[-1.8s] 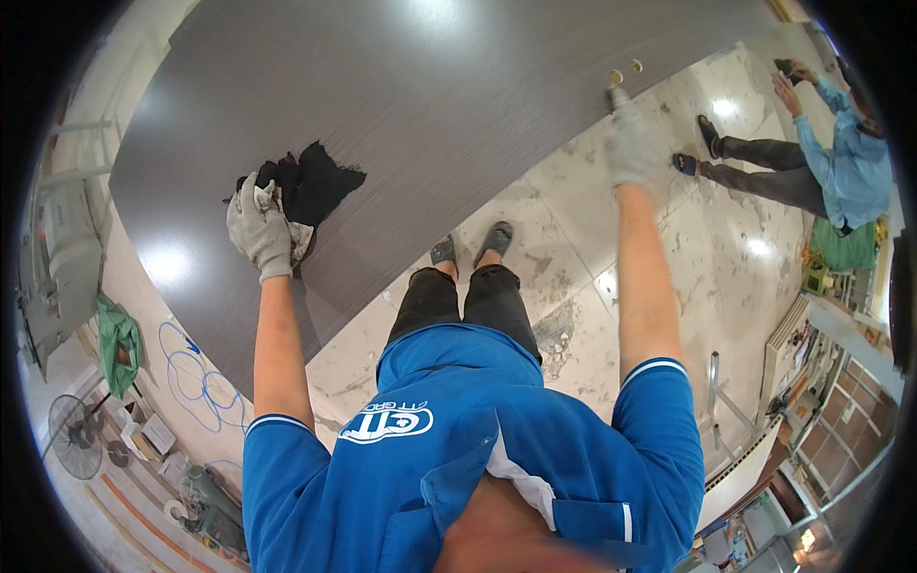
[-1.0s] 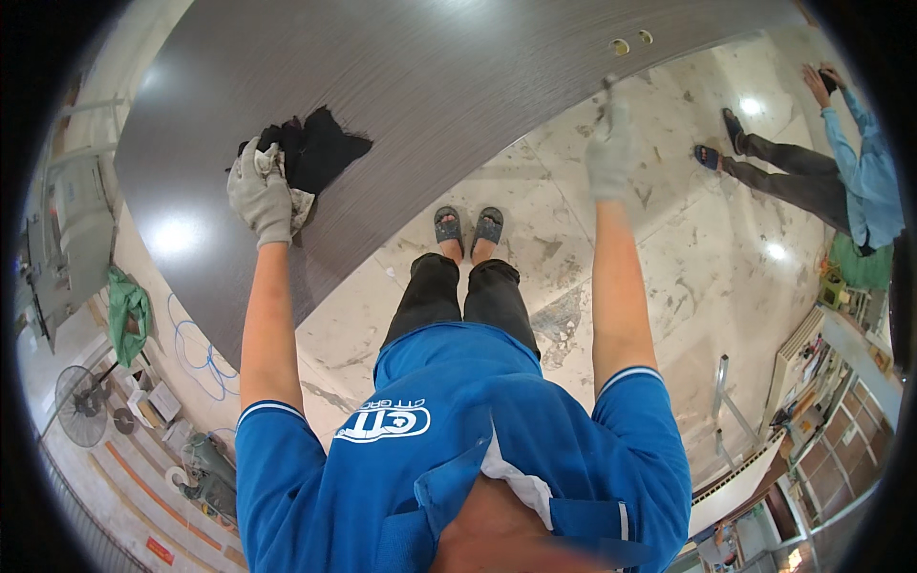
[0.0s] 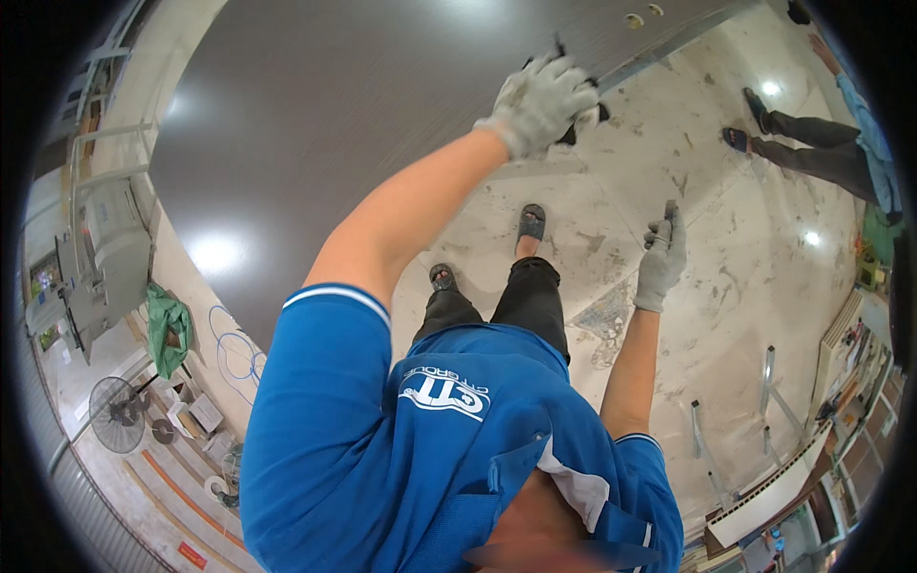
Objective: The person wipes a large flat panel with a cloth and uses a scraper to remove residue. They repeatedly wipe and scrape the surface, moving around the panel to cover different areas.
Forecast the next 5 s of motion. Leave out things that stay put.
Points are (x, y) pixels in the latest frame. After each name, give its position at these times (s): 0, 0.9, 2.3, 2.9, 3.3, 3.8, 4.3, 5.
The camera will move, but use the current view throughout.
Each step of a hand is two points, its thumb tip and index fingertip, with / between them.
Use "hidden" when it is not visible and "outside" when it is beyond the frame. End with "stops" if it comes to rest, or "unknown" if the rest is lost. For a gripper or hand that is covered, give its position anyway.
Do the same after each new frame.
bundle of stained beige and black rags: (570, 103) (244, 362) (228, 279) (228, 279) (228, 279) (277, 275) (197, 195) (274, 303)
flat metal scraper blade: (671, 212) (468, 297) (302, 406) (366, 451) (336, 428) (352, 419) (350, 468) (344, 436)
left hand: (570, 110)/(583, 104) (240, 358)/(229, 348) (283, 391)/(285, 390) (340, 436)/(345, 431) (333, 423)/(334, 418) (295, 280)/(300, 265) (205, 200)/(205, 177) (259, 288)/(261, 277)
right hand: (662, 220)/(669, 202) (464, 310)/(464, 288) (362, 409)/(366, 406) (349, 443)/(350, 429) (354, 443)/(368, 439) (343, 419)/(348, 411) (342, 460)/(350, 453) (336, 434)/(344, 428)

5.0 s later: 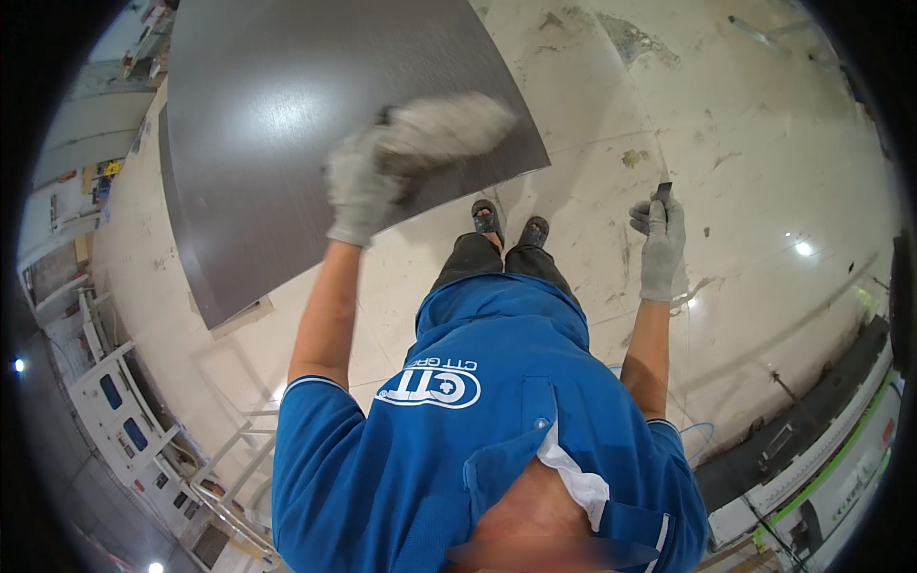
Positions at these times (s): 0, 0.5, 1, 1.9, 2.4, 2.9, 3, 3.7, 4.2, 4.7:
bundle of stained beige and black rags: (434, 132) (302, 148) (327, 157) stops
flat metal scraper blade: (663, 191) (464, 201) (451, 188) (556, 160) (561, 163) (538, 168) (531, 167) (479, 188) (543, 158) (549, 161)
left hand: (411, 168)/(397, 135) (374, 134)/(370, 109) (334, 129)/(327, 104) (340, 127)/(328, 105) (346, 130)/(331, 111) stops
right hand: (657, 199)/(652, 191) (480, 228)/(462, 202) (539, 200)/(545, 186) (556, 194)/(548, 160) (553, 193)/(548, 159) (529, 193)/(528, 172) (514, 195)/(514, 172) (504, 195)/(503, 169) (522, 195)/(519, 171) (520, 193)/(523, 170)

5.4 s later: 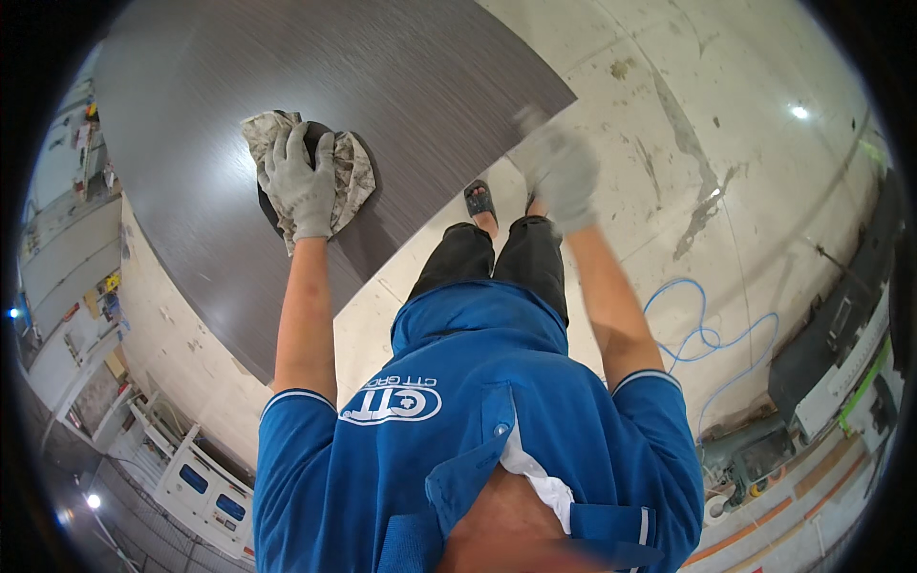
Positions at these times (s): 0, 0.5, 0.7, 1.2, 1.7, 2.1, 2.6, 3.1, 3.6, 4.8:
flat metal scraper blade: (529, 117) (634, 94) (583, 93) (626, 101) (577, 117) (569, 80) (548, 81) (620, 122) (595, 91) (528, 74)
left hand: (328, 136)/(302, 125) (322, 138)/(294, 126) (319, 133)/(281, 120) (566, 174)/(581, 131) (498, 146)/(480, 102) (493, 144)/(480, 104) (490, 143)/(478, 104) (544, 138)/(558, 102) (475, 100)/(450, 68) (464, 99)/(438, 68)
right hand: (524, 164)/(512, 135) (603, 118)/(602, 94) (601, 115)/(602, 89) (626, 121)/(626, 94) (583, 120)/(549, 103) (585, 91)/(548, 79) (581, 92)/(548, 88) (626, 138)/(617, 129) (607, 102)/(595, 85) (572, 81)/(536, 68)

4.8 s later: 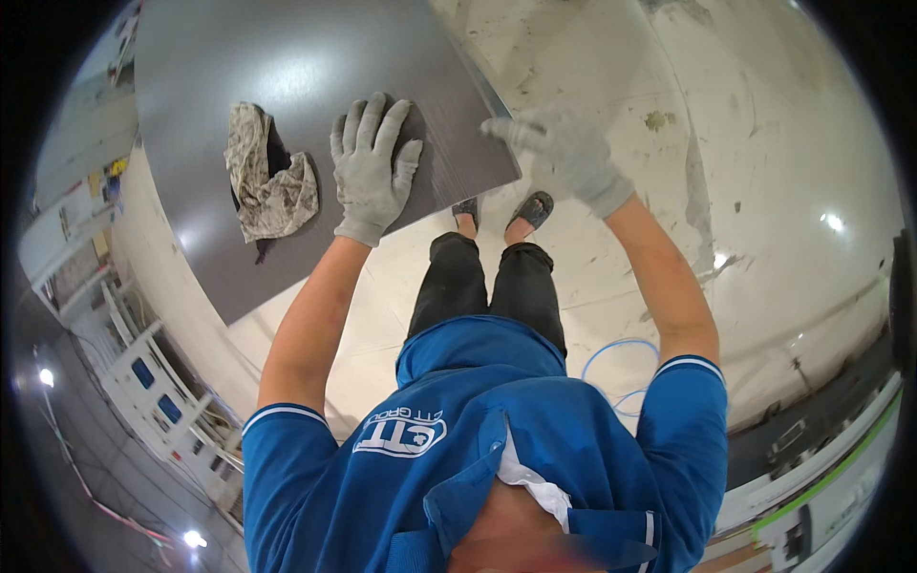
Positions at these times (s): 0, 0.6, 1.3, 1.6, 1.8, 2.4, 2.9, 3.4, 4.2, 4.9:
bundle of stained beige and black rags: (269, 178) (269, 178) (269, 178) (269, 178) (269, 178) (269, 178) (269, 178) (269, 178) (181, 154) (190, 118)
flat metal scraper blade: (494, 129) (576, 199) (525, 166) (535, 169) (502, 187) (517, 205) (674, 271) (554, 258) (639, 304) (450, 90)
left hand: (420, 141)/(405, 101) (510, 166)/(510, 150) (479, 138)/(471, 92) (484, 140)/(474, 90) (495, 140)/(470, 81) (505, 176)/(504, 188) (538, 280)/(540, 263) (395, 233)/(371, 164) (184, 120)/(184, 113) (198, 117)/(197, 107)
right hand: (544, 146)/(503, 126) (576, 214)/(578, 204) (513, 179)/(513, 179) (509, 185)/(517, 180) (509, 199)/(515, 191) (517, 230)/(517, 224) (626, 295)/(622, 286) (527, 289)/(528, 278) (609, 324)/(604, 318) (448, 117)/(461, 115)

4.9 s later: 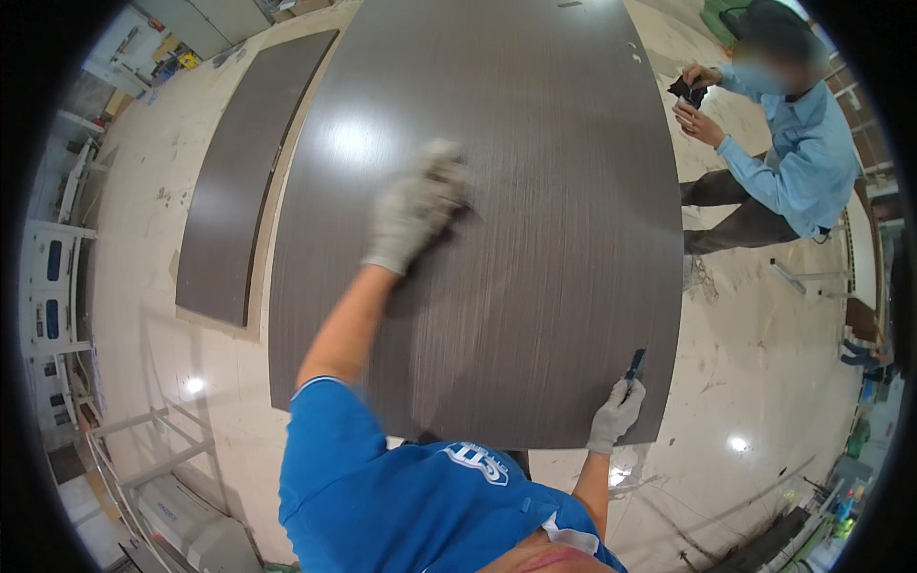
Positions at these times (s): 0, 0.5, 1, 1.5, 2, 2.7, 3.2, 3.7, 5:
bundle of stained beige and black rags: (441, 183) (577, 91) (418, 75) (552, 105) (512, 162) (522, 166) (522, 174) (520, 176) (532, 207)
flat metal scraper blade: (635, 367) (611, 379) (610, 384) (611, 382) (604, 369) (645, 270) (611, 176) (598, 199) (565, 107)
left hand: (442, 190)/(446, 176) (587, 115)/(579, 98) (425, 78)/(424, 56) (548, 123)/(548, 107) (527, 181)/(527, 170) (509, 159)/(501, 150) (502, 158)/(494, 153) (501, 158)/(493, 150) (522, 214)/(508, 201)
right hand: (628, 384)/(629, 383) (606, 397)/(611, 397) (606, 402)/(611, 398) (605, 398)/(611, 394) (605, 386)/(611, 383) (635, 290)/(631, 285) (628, 192)/(623, 181) (623, 211)/(611, 205) (568, 112)/(565, 109)

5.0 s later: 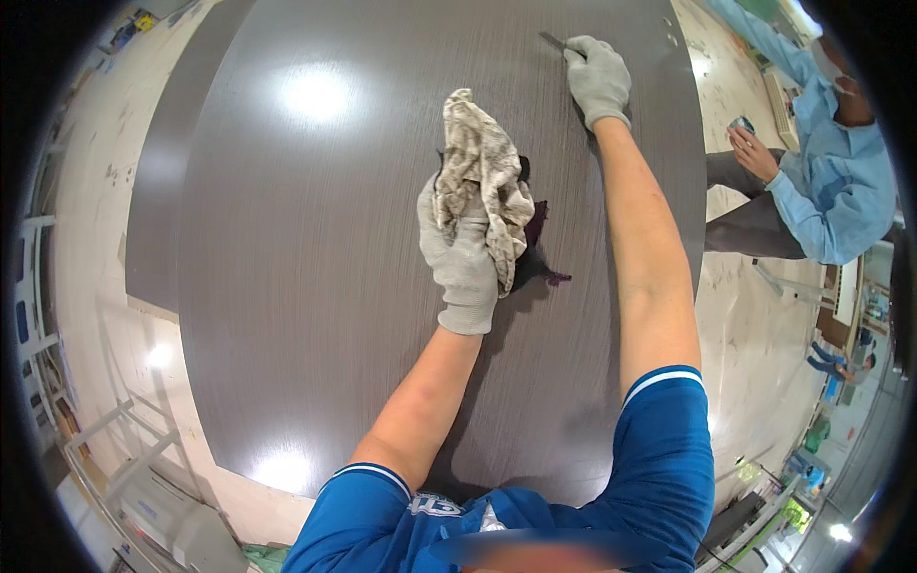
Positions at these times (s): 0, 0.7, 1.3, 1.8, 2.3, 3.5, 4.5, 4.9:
bundle of stained beige and black rags: (487, 186) (478, 148) (478, 99) (485, 125) (486, 132) (575, 214) (421, 404) (537, 540)
flat metal scraper blade: (555, 43) (594, 141) (455, 4) (349, 7) outside (676, 516) outside (613, 549)
left hand: (470, 195)/(452, 171) (469, 154)/(444, 134) (479, 111)/(450, 87) (481, 146)/(447, 112) (474, 156)/(451, 115) (542, 215)/(556, 209) (453, 420)/(465, 394) (551, 550)/(574, 542)
right hand: (559, 50)/(554, 46) (608, 124)/(604, 115) (463, 9)/(463, 7) (361, 9)/(361, 4) (501, 14)/(507, 17) (656, 527)/(653, 515) outside (608, 554)/(607, 544)

